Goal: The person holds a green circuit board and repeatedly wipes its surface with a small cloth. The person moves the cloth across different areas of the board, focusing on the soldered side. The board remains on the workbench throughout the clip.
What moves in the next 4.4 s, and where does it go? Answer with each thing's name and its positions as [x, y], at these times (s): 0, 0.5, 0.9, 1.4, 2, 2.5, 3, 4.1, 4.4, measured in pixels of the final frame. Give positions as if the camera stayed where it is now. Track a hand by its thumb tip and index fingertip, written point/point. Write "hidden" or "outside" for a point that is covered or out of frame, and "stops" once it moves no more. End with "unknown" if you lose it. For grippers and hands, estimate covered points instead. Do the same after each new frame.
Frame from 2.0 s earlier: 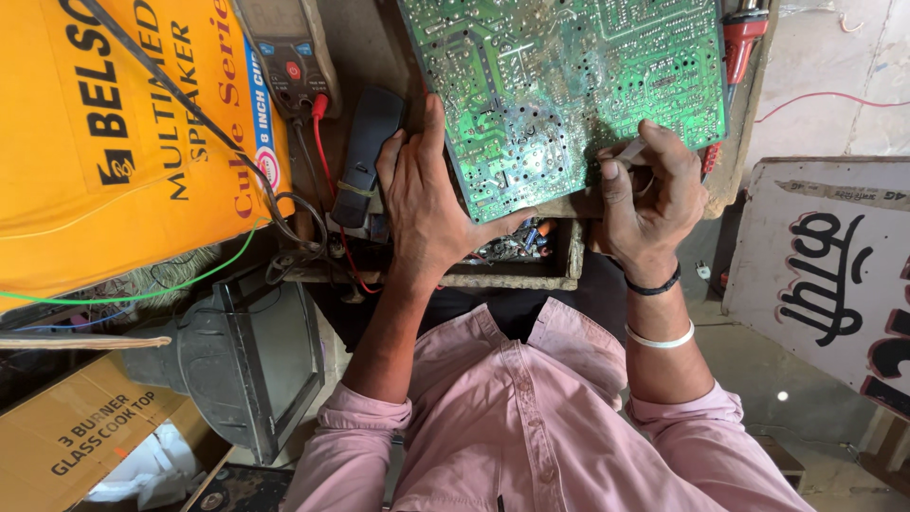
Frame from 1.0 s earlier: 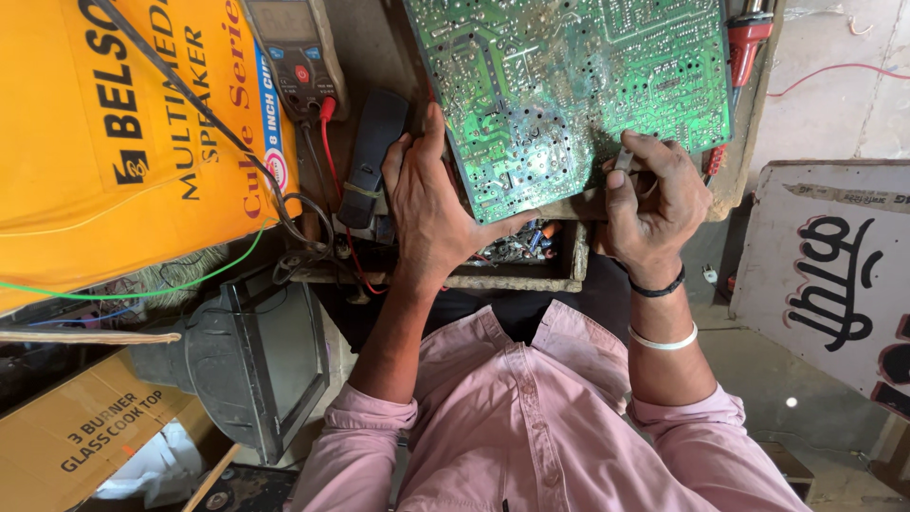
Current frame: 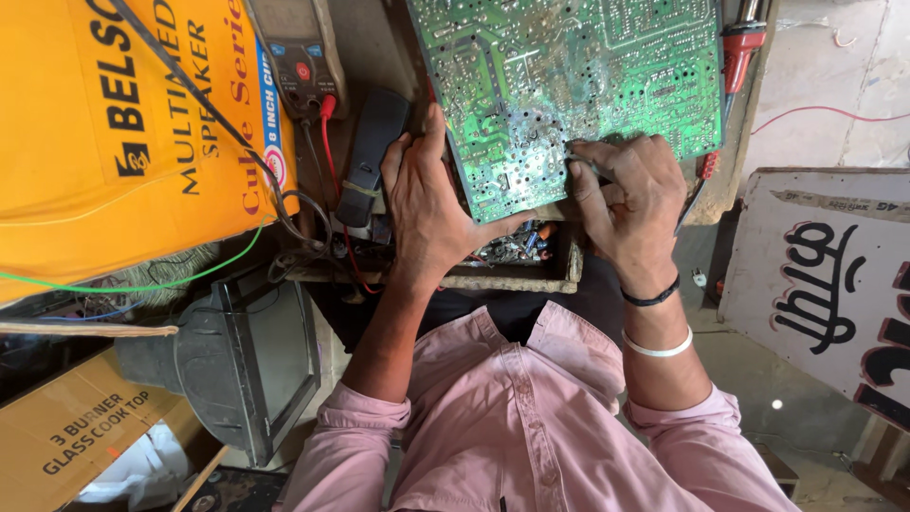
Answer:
small flat metal blade: [586, 164] [601, 117] [580, 121] [566, 126] [581, 133] [562, 135] [561, 129] [559, 122] [565, 115]
right hand: [577, 164]/[581, 150] [607, 122]/[601, 115] [582, 128]/[583, 119] [563, 130]/[570, 125] [564, 132]/[576, 129] [570, 143]/[569, 132] [569, 137]/[569, 129] [568, 122]/[568, 121] [570, 118]/[570, 119]

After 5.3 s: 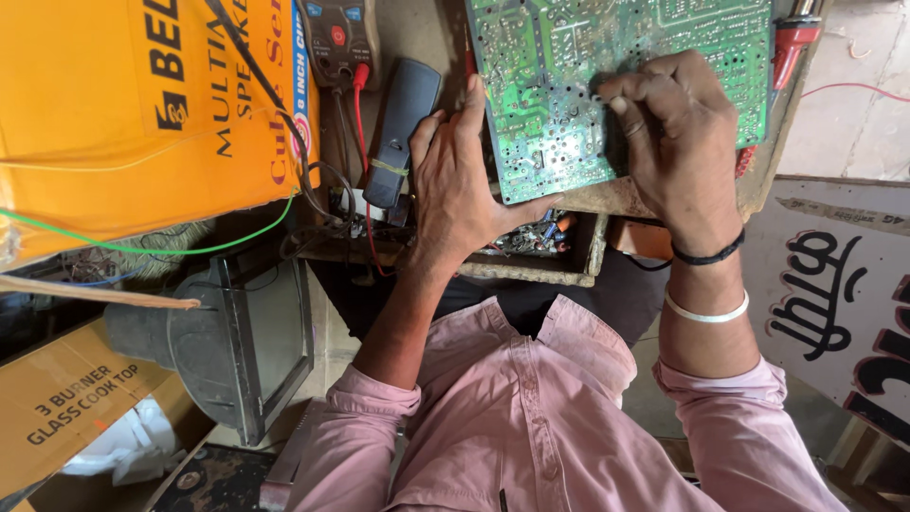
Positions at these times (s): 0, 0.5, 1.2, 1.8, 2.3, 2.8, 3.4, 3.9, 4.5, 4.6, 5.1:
small flat metal blade: [609, 97] [614, 97] [605, 101] [612, 92] [611, 83] [606, 89] [609, 85] [605, 91] [613, 112] [615, 124] [615, 127]
right hand: [620, 99]/[616, 95] [629, 101]/[628, 100] [611, 100]/[617, 104] [619, 94]/[614, 89] [623, 87]/[621, 79] [615, 90]/[626, 102] [620, 92]/[620, 91] [617, 91]/[625, 101] [617, 105]/[621, 115] [620, 126]/[625, 134] [620, 121]/[621, 135]

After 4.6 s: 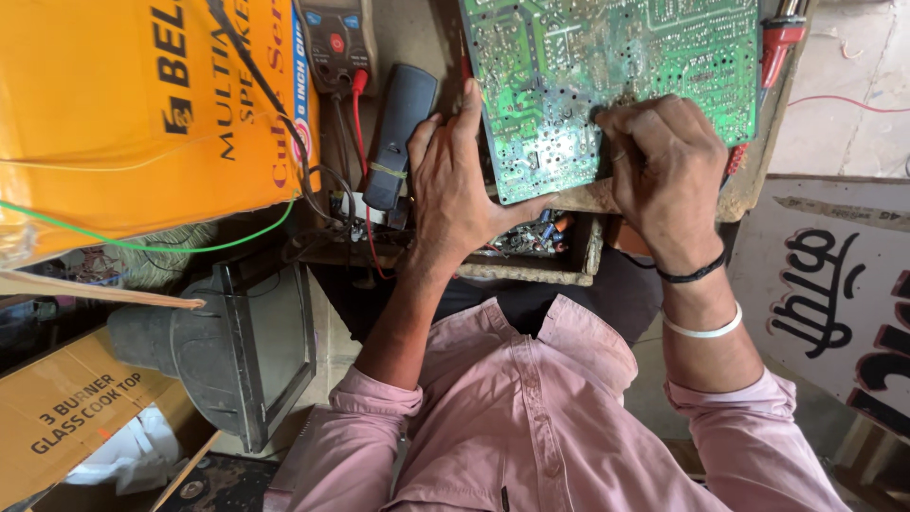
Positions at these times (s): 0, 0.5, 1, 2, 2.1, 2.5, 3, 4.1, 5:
green circuit board: [610, 70] [606, 72] [605, 74] [606, 70] [608, 65] [607, 66] [605, 63] [605, 47] [606, 58]
small flat metal blade: [606, 125] [605, 128] [604, 121] [610, 96] [601, 95] [594, 112] [578, 104] [565, 98] [587, 106]
right hand: [611, 127]/[615, 134] [610, 122]/[611, 135] [616, 129]/[615, 132] [623, 98]/[624, 98] [614, 99]/[613, 96] [598, 114]/[600, 105] [593, 112]/[585, 105] [572, 99]/[573, 96] [582, 114]/[590, 89]

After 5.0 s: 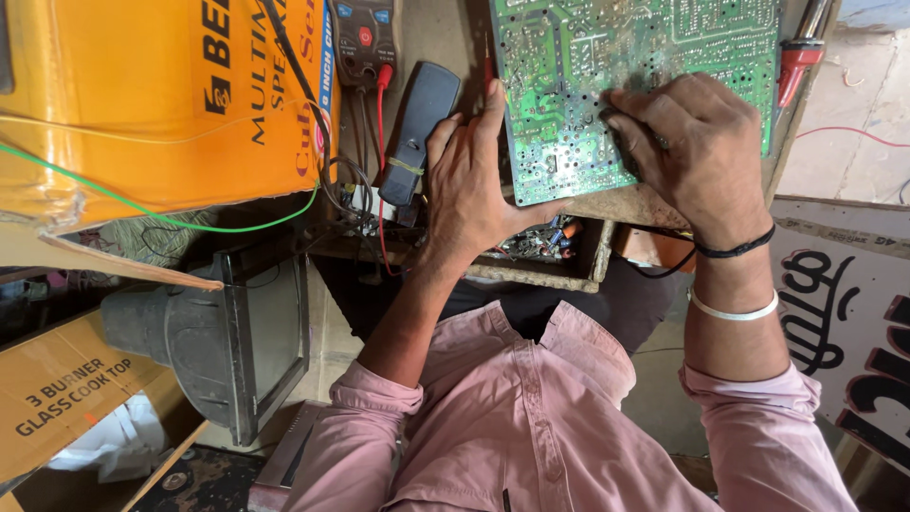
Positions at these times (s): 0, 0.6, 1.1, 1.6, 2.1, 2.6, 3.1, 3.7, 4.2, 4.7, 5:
right hand: [609, 120]/[619, 96] [609, 124]/[620, 115] [616, 120]/[629, 110] [621, 120]/[626, 106] [618, 111]/[626, 100] [614, 115]/[625, 109] [615, 110]/[628, 102] [613, 109]/[626, 104] [612, 112]/[622, 106] stops

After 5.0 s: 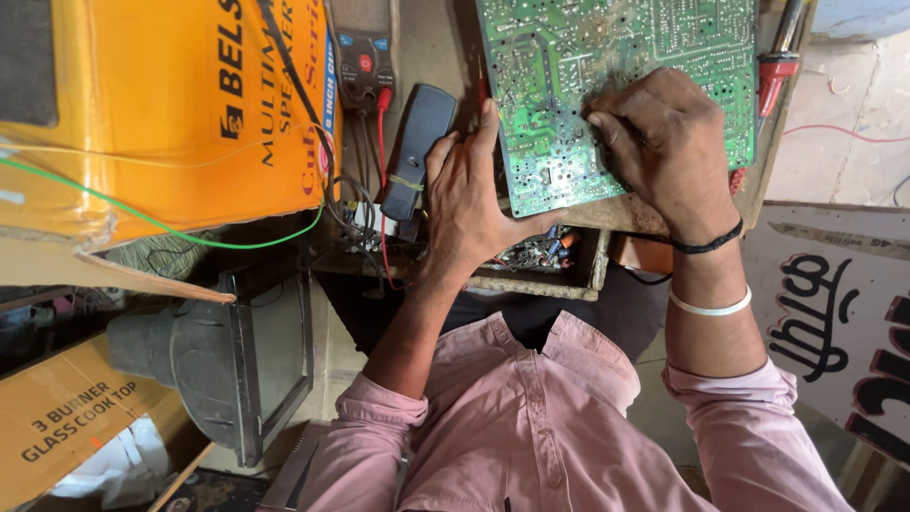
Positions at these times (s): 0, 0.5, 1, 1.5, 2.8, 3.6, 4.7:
right hand: [592, 115]/[606, 114] [601, 122]/[614, 117] [602, 117]/[616, 116] [593, 120]/[608, 121] [583, 120]/[590, 120] [594, 122]/[613, 118] [603, 123]/[624, 129]

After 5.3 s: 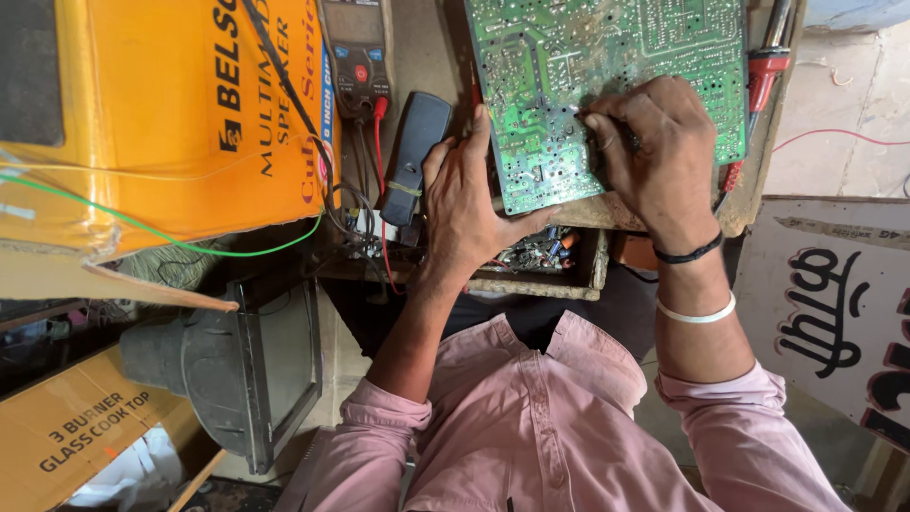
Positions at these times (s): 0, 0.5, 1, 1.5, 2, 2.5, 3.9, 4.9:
green circuit board: [609, 80] [607, 83] [605, 84] [610, 89] [611, 97] [603, 98] [606, 103] [609, 104]
small flat metal blade: [584, 114] [591, 121] [597, 133] [620, 187] [662, 204] [652, 190] [638, 181] [620, 185]
left hand: [552, 213]/[474, 108] [551, 210]/[474, 110] [551, 208]/[472, 110] [552, 209]/[476, 111] [552, 210]/[482, 114] [553, 210]/[484, 114] [555, 206]/[485, 111] [558, 202]/[493, 117]
right hand: [589, 116]/[608, 121] [599, 125]/[612, 124] [604, 137]/[616, 142] [630, 187]/[633, 179] [669, 202]/[672, 198] [658, 188]/[673, 191] [642, 182]/[647, 177] [620, 188]/[625, 182]

